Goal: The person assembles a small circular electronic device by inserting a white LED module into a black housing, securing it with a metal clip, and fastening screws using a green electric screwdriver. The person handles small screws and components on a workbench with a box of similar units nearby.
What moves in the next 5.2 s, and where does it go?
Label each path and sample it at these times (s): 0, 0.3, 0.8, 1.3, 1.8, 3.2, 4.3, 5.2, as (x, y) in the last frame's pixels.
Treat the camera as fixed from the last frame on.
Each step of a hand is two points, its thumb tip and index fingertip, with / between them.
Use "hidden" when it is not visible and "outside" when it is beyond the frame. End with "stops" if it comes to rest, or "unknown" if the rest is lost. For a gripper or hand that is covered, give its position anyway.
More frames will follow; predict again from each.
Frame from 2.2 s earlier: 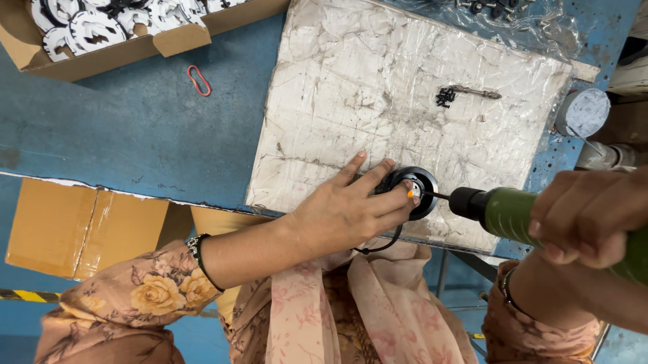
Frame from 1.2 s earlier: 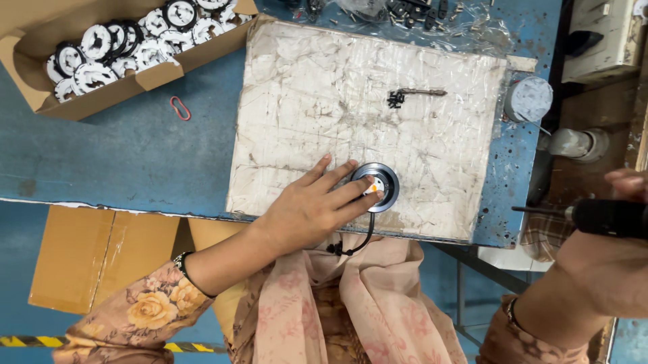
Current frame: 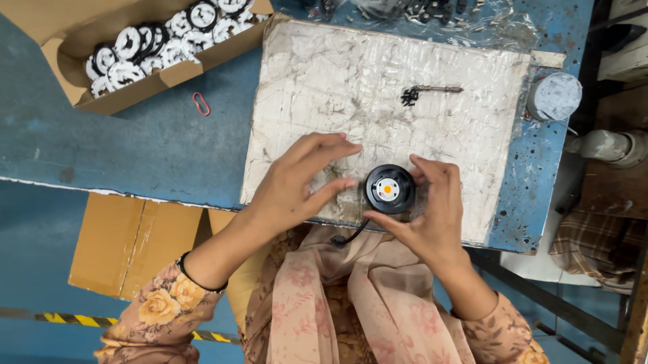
green electric screwdriver: hidden hidden outside (579, 206) (558, 193) (536, 169) (520, 149) (521, 149)
round black housing with white LED module and cable: (389, 189) (387, 187) (392, 174) stops
small black screw: hidden hidden hidden hidden (411, 171) (399, 164) hidden hidden
left hand: (352, 186)/(358, 147) (393, 118)/(395, 104) (396, 94)/(393, 86) (398, 142)/(403, 115) (400, 170)/(404, 124) (394, 160)/(403, 114) (379, 195)/(392, 180) (376, 194)/(391, 183)
right hand: (369, 212)/(414, 156) (367, 214)/(423, 167) (593, 279)/(629, 208) outside outside/(646, 235) outside/(622, 138) (630, 194)/(555, 108) (640, 195)/(554, 121)

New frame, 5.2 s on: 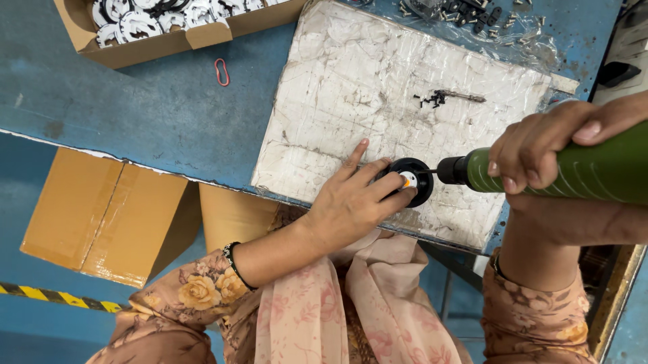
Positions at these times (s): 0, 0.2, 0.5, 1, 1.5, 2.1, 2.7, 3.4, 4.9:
green electric screwdriver: (552, 169) (562, 193) (605, 207) outside outside (584, 202) (588, 193) (577, 170) (547, 174)
round black housing with white LED module and cable: (408, 182) (409, 186) (418, 192) (418, 192) (418, 192) (418, 192) (418, 192) (421, 183) (415, 183)
small black screw: hidden hidden hidden hidden (440, 184) (433, 182) (418, 178) hidden hidden
left hand: (391, 202)/(407, 193) (394, 209)/(411, 194) (396, 161)/(405, 143) (406, 98)/(411, 90) (430, 177)/(435, 169) (423, 178)/(437, 143) (411, 175)/(428, 135) (403, 168)/(426, 136) (417, 210)/(420, 153)
right hand: outside/(586, 146) outside outside outside outside outside outside/(647, 161) outside/(573, 141) outside/(515, 140)

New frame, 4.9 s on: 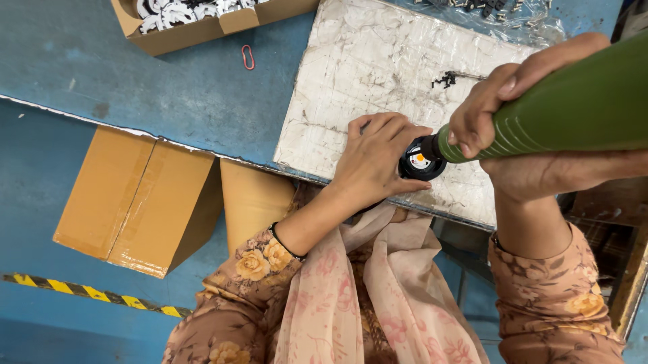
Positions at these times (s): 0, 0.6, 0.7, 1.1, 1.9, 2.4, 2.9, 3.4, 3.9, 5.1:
green electric screwdriver: (547, 113) (549, 117) (559, 126) (584, 127) (585, 123) (582, 123) (576, 129) (566, 114) (606, 139) (571, 155)
right hand: outside/(516, 90) outside/(518, 103) outside/(561, 97) outside/(606, 93) outside/(617, 89) outside/(620, 88) outside/(587, 105) outside/(552, 95) outside/(637, 103) outside/(608, 124)

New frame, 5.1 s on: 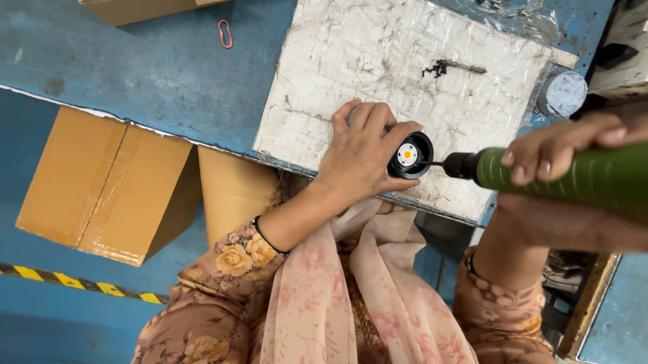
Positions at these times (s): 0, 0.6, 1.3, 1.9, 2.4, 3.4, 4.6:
green electric screwdriver: (557, 177) (545, 178) (568, 176) (558, 172) (543, 156) (561, 181) (560, 155)
right hand: outside/(597, 151) (624, 223)/(569, 168) outside/(581, 150) outside/(554, 151) outside/(528, 126) outside/(603, 153) outside/(624, 122)

